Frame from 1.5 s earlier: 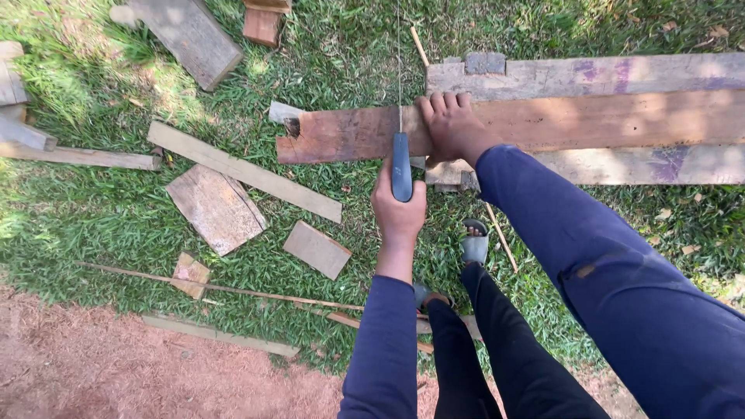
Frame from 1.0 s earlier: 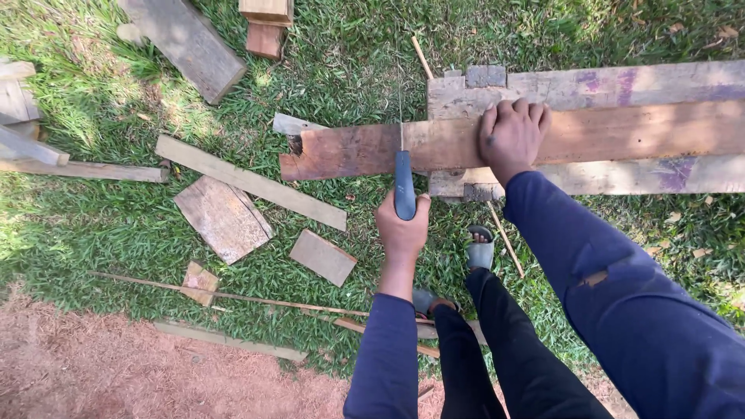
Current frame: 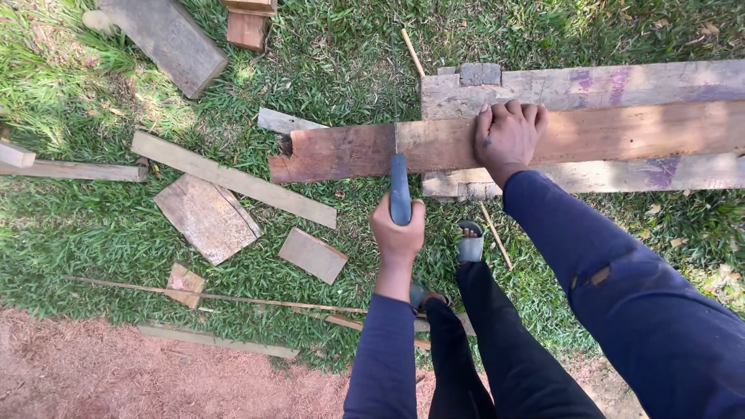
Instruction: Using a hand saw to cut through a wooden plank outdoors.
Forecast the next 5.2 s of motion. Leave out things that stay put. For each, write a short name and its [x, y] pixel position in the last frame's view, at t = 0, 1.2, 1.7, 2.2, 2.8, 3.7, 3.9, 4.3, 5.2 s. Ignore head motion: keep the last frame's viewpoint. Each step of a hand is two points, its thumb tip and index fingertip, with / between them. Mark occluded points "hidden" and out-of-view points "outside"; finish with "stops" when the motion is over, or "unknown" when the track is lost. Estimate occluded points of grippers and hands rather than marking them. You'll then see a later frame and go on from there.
hand saw with blue handle: [397, 130] [400, 193] [396, 135] [399, 167] [399, 202] [399, 157] [400, 132] [401, 197] [398, 141]
left hand: [415, 201]/[410, 208] [420, 278]/[417, 280] [416, 205]/[411, 208] [419, 250]/[416, 254] [419, 284]/[414, 284] [417, 243]/[414, 248] [415, 203]/[409, 210] [419, 280]/[415, 280] [416, 217]/[412, 223]

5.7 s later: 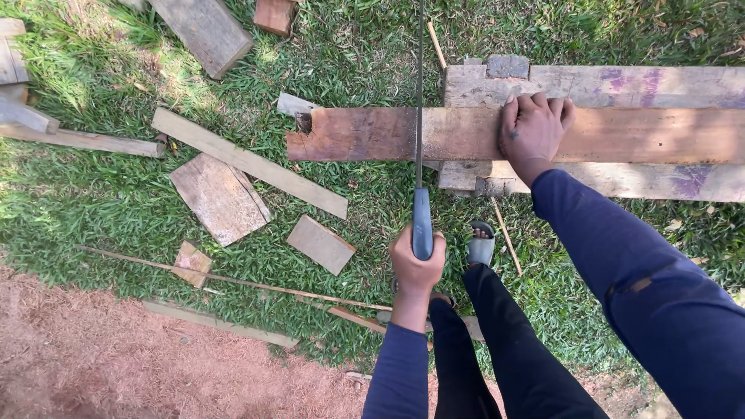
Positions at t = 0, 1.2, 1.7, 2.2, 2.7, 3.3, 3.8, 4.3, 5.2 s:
hand saw with blue handle: [419, 145] [414, 187] [359, 190] [389, 188] [411, 185] [415, 187] [415, 207] [421, 143] [420, 143]
long reddish-brown plank with notched end: [539, 135] [536, 125] [527, 126] [517, 132] [519, 135] [529, 129] stops
left hand: [436, 231]/[431, 232] [419, 296]/[400, 257] [390, 313]/[360, 286] [406, 294]/[378, 264] [422, 291]/[395, 259] [426, 290]/[405, 251] [426, 299]/[406, 260] [429, 228]/[410, 195] [441, 225]/[431, 232]
right hand: [512, 99]/[517, 106] [457, 161]/[470, 96] [459, 162]/[467, 94] [458, 166]/[466, 98] [455, 170]/[461, 104] [455, 163]/[467, 99] [458, 166]/[456, 95] stops

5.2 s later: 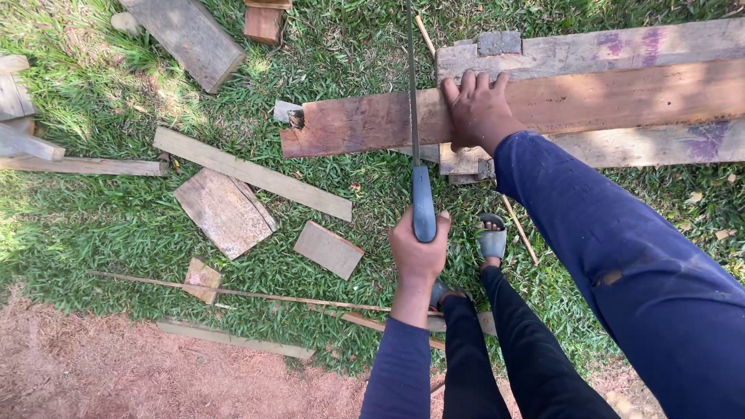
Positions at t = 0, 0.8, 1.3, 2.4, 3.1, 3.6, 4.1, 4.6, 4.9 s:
hand saw with blue handle: [414, 128] [412, 101] [415, 198] [410, 107] [411, 117] [414, 191] [413, 139] [362, 136] [347, 126]
long reddish-brown plank with notched end: [533, 106] [534, 109] [533, 110] [536, 113] [534, 119] [535, 118] [546, 137] [532, 131] [529, 137]
left hand: [444, 212]/[435, 220] [436, 181]/[431, 189] [438, 290]/[434, 282] [433, 185]/[429, 192] [434, 194]/[429, 203] [439, 285]/[437, 283] [430, 222]/[424, 228] [395, 238]/[384, 239] [380, 215]/[371, 215]
right hand: [454, 151]/[451, 81] [456, 152]/[450, 81] [456, 156]/[450, 84] [454, 158]/[447, 91] [454, 162]/[446, 94] [453, 162]/[446, 95] [460, 121]/[462, 111] [479, 110]/[492, 114] [479, 125]/[493, 128]

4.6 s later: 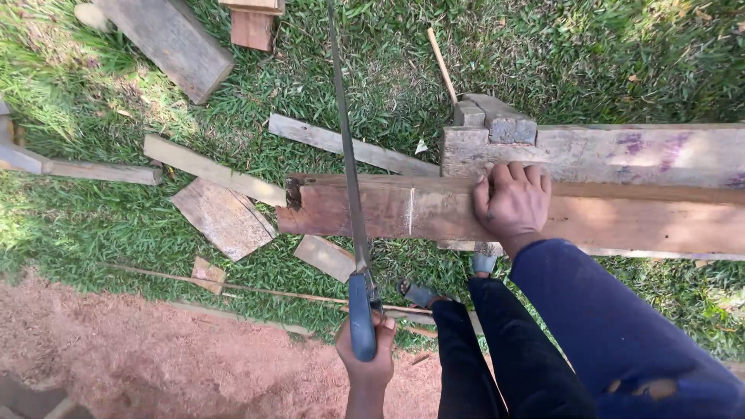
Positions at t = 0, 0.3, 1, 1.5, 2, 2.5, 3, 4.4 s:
hand saw with blue handle: [355, 204] [338, 195] [397, 203] [403, 249] [416, 277] [416, 271] [411, 239] [419, 271]
long reddish-brown plank with notched end: [536, 213] [531, 219] [542, 228] [533, 194] [532, 195] [524, 188] [527, 188] [530, 192]
left hand: [391, 322]/[380, 324] [376, 305]/[367, 306] [415, 321]/[403, 328] [437, 363]/[426, 370] [445, 370]/[437, 369] [449, 373]/[437, 379] [439, 334]/[431, 339] [442, 372]/[416, 337]
right hand: [481, 181]/[494, 183] [480, 195]/[494, 197] [485, 194]/[497, 197] [467, 166]/[485, 168] [433, 170]/[436, 158] [414, 162]/[423, 158] [416, 164]/[425, 160] [416, 167]/[426, 166]

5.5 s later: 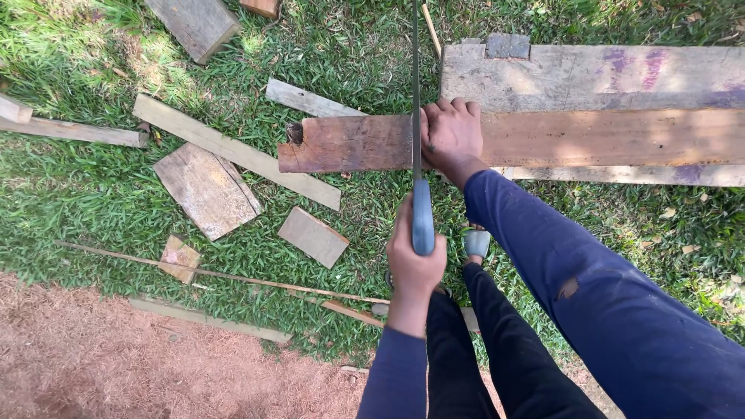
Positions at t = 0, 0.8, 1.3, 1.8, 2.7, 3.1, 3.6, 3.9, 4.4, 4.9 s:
hand saw with blue handle: [417, 137] [417, 194] [418, 102] [416, 206] [410, 212] [415, 115] [411, 207] [415, 109] [410, 206] [414, 128]
left hand: [431, 238]/[406, 200] [432, 295]/[408, 254] [431, 184]/[410, 148] [430, 306]/[406, 264] [424, 313]/[403, 272] [422, 199]/[406, 164] [420, 310]/[402, 269] [423, 192]/[408, 158] [420, 302]/[403, 264] [423, 213]/[406, 178]
right hand: [420, 114]/[430, 121] [459, 108]/[471, 112] stops

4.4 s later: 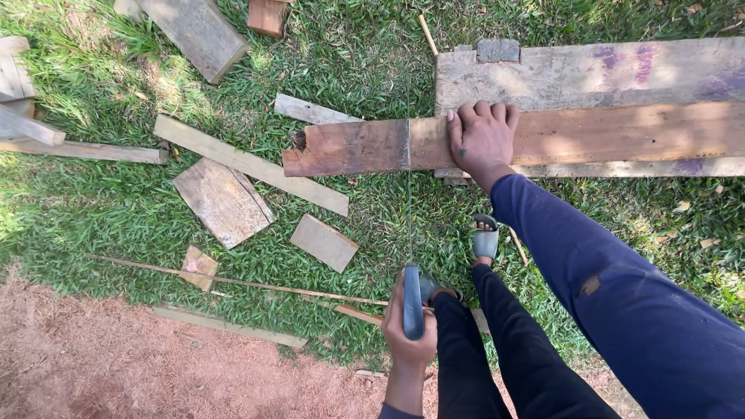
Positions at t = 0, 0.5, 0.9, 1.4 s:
hand saw with blue handle: [410, 212] [409, 138] [408, 179] [408, 188]
left hand: [422, 305]/[405, 268] [422, 219]/[404, 185] [420, 271]/[402, 233] [421, 278]/[402, 240]

